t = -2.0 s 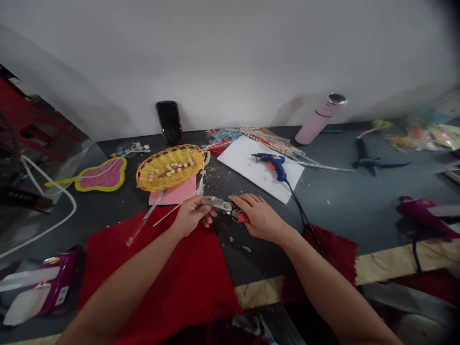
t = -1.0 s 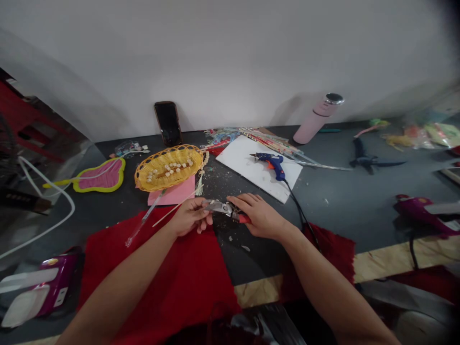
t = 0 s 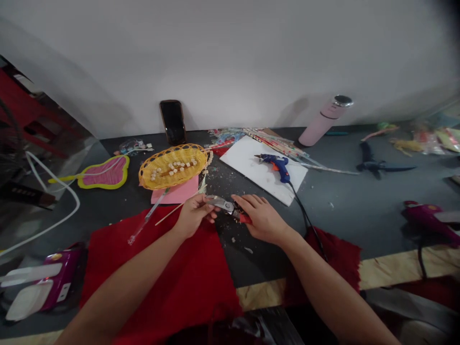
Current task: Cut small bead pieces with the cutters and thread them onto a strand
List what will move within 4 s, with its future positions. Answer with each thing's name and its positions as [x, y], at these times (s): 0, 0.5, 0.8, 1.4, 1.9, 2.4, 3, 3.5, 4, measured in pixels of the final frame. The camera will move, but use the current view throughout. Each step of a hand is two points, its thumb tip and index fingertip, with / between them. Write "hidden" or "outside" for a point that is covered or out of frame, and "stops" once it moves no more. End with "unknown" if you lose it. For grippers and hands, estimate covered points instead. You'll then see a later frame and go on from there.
red-handled metal cutters: [232, 209] [235, 211] [231, 211] [231, 210] [231, 211] [244, 195] [247, 189] hidden hidden
short pale strand piece: [210, 203] [211, 204] hidden hidden hidden [214, 203] [206, 190] [203, 189] [203, 188]
left hand: [217, 206]/[213, 205] [215, 207]/[211, 209] [213, 207]/[213, 207] [215, 206]/[214, 206] [213, 206]/[213, 206] [216, 204]/[216, 207] [209, 196]/[203, 179] [206, 193]/[194, 177] [206, 192]/[192, 176]
right hand: [249, 220]/[232, 197] [250, 221]/[232, 200] [246, 223]/[230, 203] [249, 223]/[231, 199] [246, 222]/[231, 202] [251, 206]/[247, 186] [250, 197]/[252, 186] [208, 175]/[200, 169] [204, 166]/[204, 163]

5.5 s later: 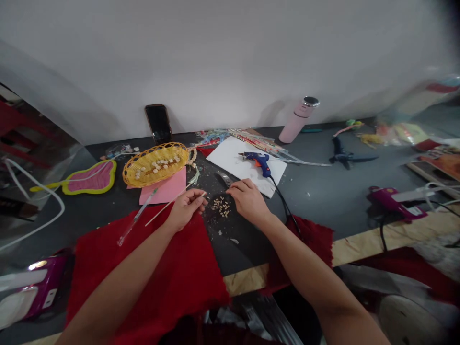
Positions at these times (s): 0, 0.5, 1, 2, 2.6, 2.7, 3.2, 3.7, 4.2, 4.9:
short pale strand piece: [203, 195] [207, 196] [202, 194] [211, 202] stops
left hand: [204, 198]/[205, 195] [207, 199]/[209, 190] [205, 197]/[206, 190] [213, 204]/[213, 208] [212, 203]/[213, 207] [213, 204]/[213, 208] [213, 205]/[215, 210] [214, 205]/[212, 208] stops
right hand: [234, 194]/[226, 193] [227, 200]/[224, 199] [222, 201]/[221, 201] [217, 202]/[213, 203] [218, 202]/[212, 203] [218, 203]/[211, 201] [217, 204]/[210, 204] [217, 203]/[211, 203] [216, 204]/[213, 205] [217, 205]/[214, 206]

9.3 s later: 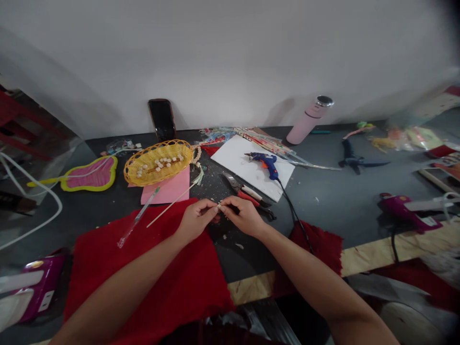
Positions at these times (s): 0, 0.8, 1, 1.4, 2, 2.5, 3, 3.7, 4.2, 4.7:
short pale strand piece: [218, 205] [214, 199] [212, 198] [212, 198] [210, 196] [217, 202] [212, 197] [212, 197] [214, 199] [216, 202]
left hand: [218, 209]/[219, 210] [213, 202]/[214, 202] [213, 202]/[214, 202] [213, 201]/[213, 201] [211, 198]/[211, 199] [216, 204]/[218, 204] [212, 200]/[213, 200] [212, 201]/[213, 201] [214, 202]/[216, 203] [216, 204]/[218, 205]
right hand: [223, 208]/[219, 208] [230, 205]/[226, 205] [237, 198]/[232, 196] [236, 199]/[230, 199] [233, 205]/[230, 205] [223, 204]/[220, 205] [233, 203]/[224, 204] [225, 200]/[222, 201] [225, 203]/[224, 203] [227, 203]/[222, 206]

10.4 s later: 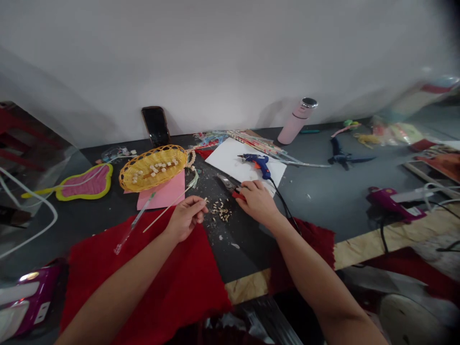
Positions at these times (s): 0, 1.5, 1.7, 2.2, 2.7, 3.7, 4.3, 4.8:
red-handled metal cutters: [234, 191] [217, 202] [217, 203] stops
short pale strand piece: [206, 200] [192, 192] [193, 193] [192, 193] [192, 195] stops
left hand: [206, 202]/[203, 206] [196, 195]/[195, 196] [196, 196]/[195, 197] [196, 196]/[195, 198] [197, 198]/[195, 201] stops
right hand: [238, 198]/[239, 196] [232, 213]/[222, 211] [229, 214]/[220, 211] [228, 214]/[220, 211] [226, 215]/[216, 199] stops

